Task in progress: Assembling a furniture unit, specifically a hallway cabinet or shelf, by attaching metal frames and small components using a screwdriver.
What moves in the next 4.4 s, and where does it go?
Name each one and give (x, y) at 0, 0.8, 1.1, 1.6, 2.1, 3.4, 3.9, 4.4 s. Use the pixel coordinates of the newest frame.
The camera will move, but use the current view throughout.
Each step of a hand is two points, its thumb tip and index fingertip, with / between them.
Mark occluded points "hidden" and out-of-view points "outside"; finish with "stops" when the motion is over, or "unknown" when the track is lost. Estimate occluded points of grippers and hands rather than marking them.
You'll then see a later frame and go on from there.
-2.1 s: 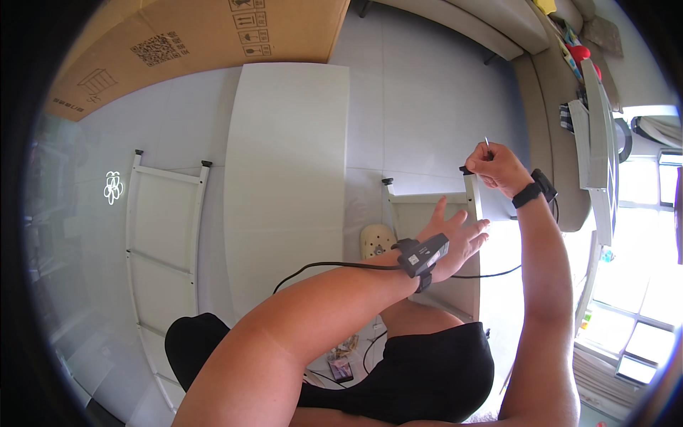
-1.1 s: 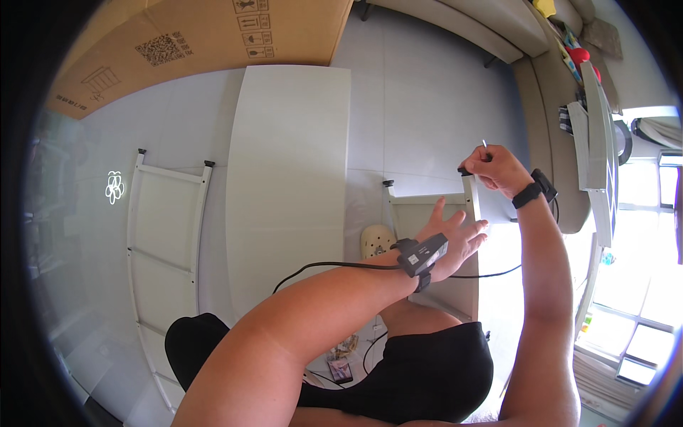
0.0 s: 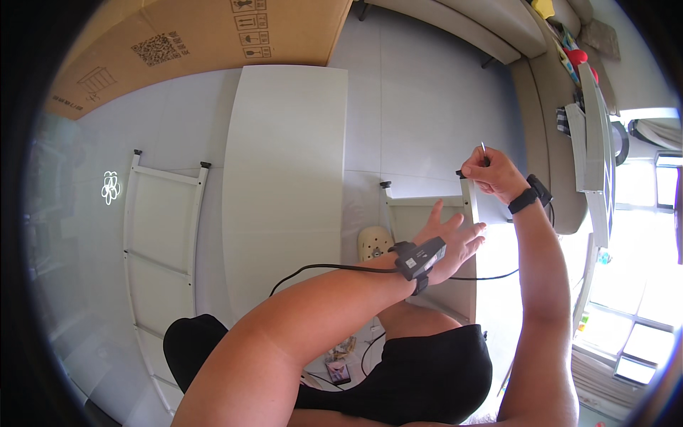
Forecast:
black-handled screwdriver: (486, 160) (487, 171) (484, 179) (478, 188) (482, 191) hidden (482, 190) (483, 191)
left hand: (475, 245)/(482, 235) (464, 250)/(476, 239) (450, 253)/(474, 239) (432, 176)/(443, 169) (439, 178)/(445, 177) (443, 175)/(434, 171) stops
right hand: (463, 166)/(474, 167) (474, 148)/(469, 161) (477, 154)/(468, 164) (473, 166)/(462, 172) (480, 168)/(468, 173) unknown

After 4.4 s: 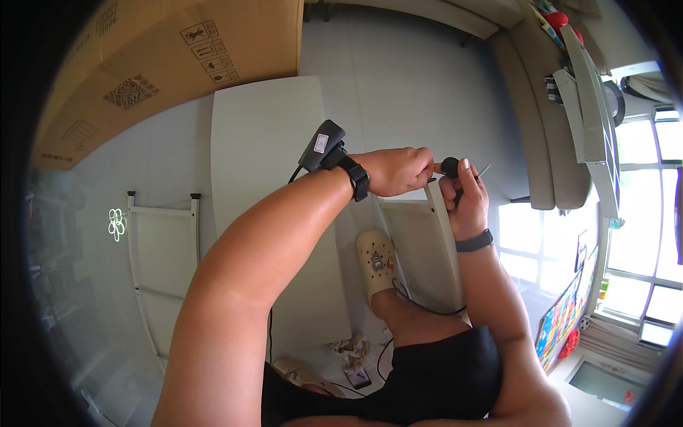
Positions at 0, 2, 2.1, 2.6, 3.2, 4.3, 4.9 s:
black round furniture foot: (450, 167) (451, 166) (451, 166) (450, 173) (455, 184) (459, 184) (452, 181)
black-handled screwdriver: (472, 184) (470, 187) (470, 187) (472, 191) (477, 199) (479, 198) (475, 194)
left hand: (429, 172)/(422, 168) (413, 172)/(419, 169) (411, 172)/(417, 170) (365, 172)/(373, 162) (359, 205)/(376, 190) (358, 207)/(379, 195) (437, 154)/(453, 134)
right hand: (465, 159)/(449, 167) (466, 162)/(459, 166) (465, 163)/(458, 166) (465, 169)/(457, 174) (472, 178)/(463, 182) (473, 178)/(466, 184) (467, 175)/(458, 179)

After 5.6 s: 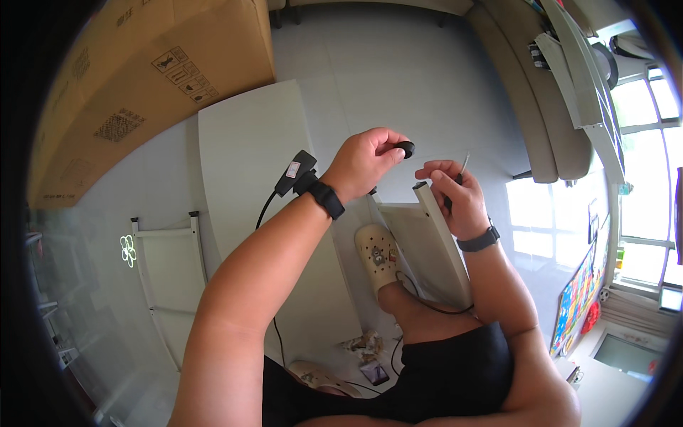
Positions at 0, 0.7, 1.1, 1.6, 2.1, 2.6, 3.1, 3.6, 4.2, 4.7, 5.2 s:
black round furniture foot: (404, 149) (382, 188) (390, 189) (400, 190) stops
black-handled screwdriver: (458, 180) (452, 190) (445, 179) (442, 182) (437, 180) (435, 180) (432, 180) (429, 181) (434, 175) (438, 208) (434, 201)
left hand: (399, 151)/(405, 142) (381, 186)/(394, 184) (403, 198)/(408, 200) (423, 190)/(419, 189) (422, 192)/(416, 191) (421, 195)/(416, 193) (422, 194)/(415, 193) (423, 194)/(417, 193) (423, 193)/(416, 191) (388, 154)/(401, 165) (397, 195)/(402, 161)
right hand: (436, 174)/(427, 170) (431, 187)/(426, 179) (424, 179)/(423, 170) (438, 186)/(428, 176) (451, 183)/(438, 177) (449, 179)/(437, 175) (447, 180)/(435, 177) (438, 180)/(433, 180) (462, 166)/(456, 162) (412, 213)/(420, 185) (406, 208)/(415, 172)

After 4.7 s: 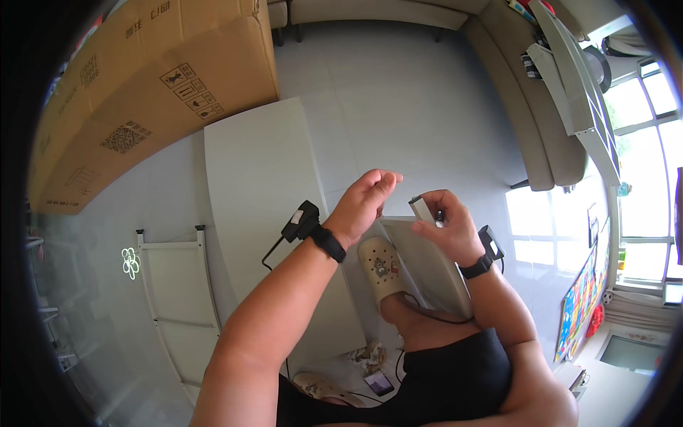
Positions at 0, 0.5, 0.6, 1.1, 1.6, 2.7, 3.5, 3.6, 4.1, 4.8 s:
black round furniture foot: (398, 206) (400, 205) (403, 203) (407, 188) (410, 193) (369, 188) (408, 194) (412, 194) stops
black-handled screwdriver: (440, 218) (435, 211) (434, 216) (439, 206) (436, 207) (383, 213) (437, 213) stops
left hand: (391, 169)/(403, 179) (400, 207)/(404, 175) (401, 208)/(407, 180) (403, 192)/(410, 177) (400, 197)/(410, 186) (382, 187)/(391, 175) (403, 197)/(415, 183) stops
right hand: (415, 224)/(422, 197) (409, 219)/(416, 185) (409, 220)/(414, 188) (412, 214)/(423, 185) (410, 211)/(422, 185) (390, 214)/(399, 183) (414, 216)/(425, 193) (415, 215)/(427, 190) stops

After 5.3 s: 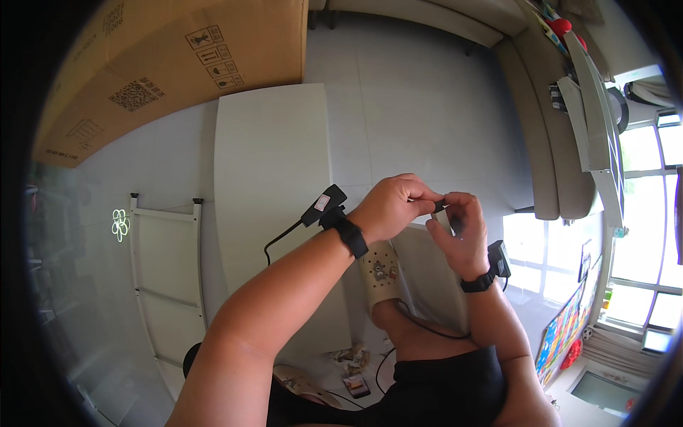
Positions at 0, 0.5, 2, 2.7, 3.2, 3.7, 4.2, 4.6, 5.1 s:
black round furniture foot: (439, 204) (426, 188) (364, 265) (365, 276) (371, 293) (375, 301) (366, 280) (378, 237) (381, 240)
black-handled screwdriver: (457, 225) (454, 225) (454, 224) (453, 222) (453, 222) (452, 224) (455, 225) (463, 225) (428, 262)
left hand: (433, 204)/(438, 198) (414, 168)/(422, 164) (327, 279)/(375, 214) (331, 308)/(369, 229) (341, 334)/(379, 245) (332, 324)/(384, 250) (319, 286)/(374, 228) (354, 222)/(388, 205) (365, 233)/(389, 212)
right hand: (433, 220)/(449, 197) (432, 222)/(447, 195) (433, 221)/(442, 202) (432, 221)/(440, 202) (434, 221)/(440, 202) (434, 221)/(440, 202) (433, 223)/(443, 198) (449, 232)/(460, 214) (436, 265)/(443, 261)

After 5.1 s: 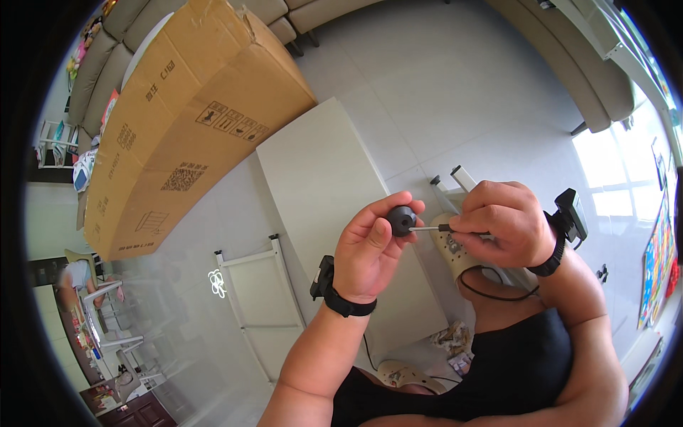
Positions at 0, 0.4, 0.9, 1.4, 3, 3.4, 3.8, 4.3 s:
black round furniture foot: (401, 221) (402, 227) (402, 232) (402, 237) (403, 250) (403, 252) (394, 246) (393, 249)
black-handled screwdriver: (451, 227) (440, 231) (447, 234) (452, 233) (447, 247) (444, 252) (462, 169) (451, 185)
left hand: (379, 221)/(403, 192) (386, 232)/(405, 201) (384, 236)/(408, 206) (381, 240)/(413, 215) (385, 251)/(420, 234) (378, 243)/(420, 233) (363, 238)/(407, 223) (358, 243)/(405, 224)
right hand: (464, 228)/(463, 222) (458, 233)/(456, 229) (456, 233)/(453, 228) (459, 235)/(452, 225) (457, 248)/(453, 239) (453, 253)/(447, 247) (481, 187)/(471, 184) (466, 205)/(452, 204)

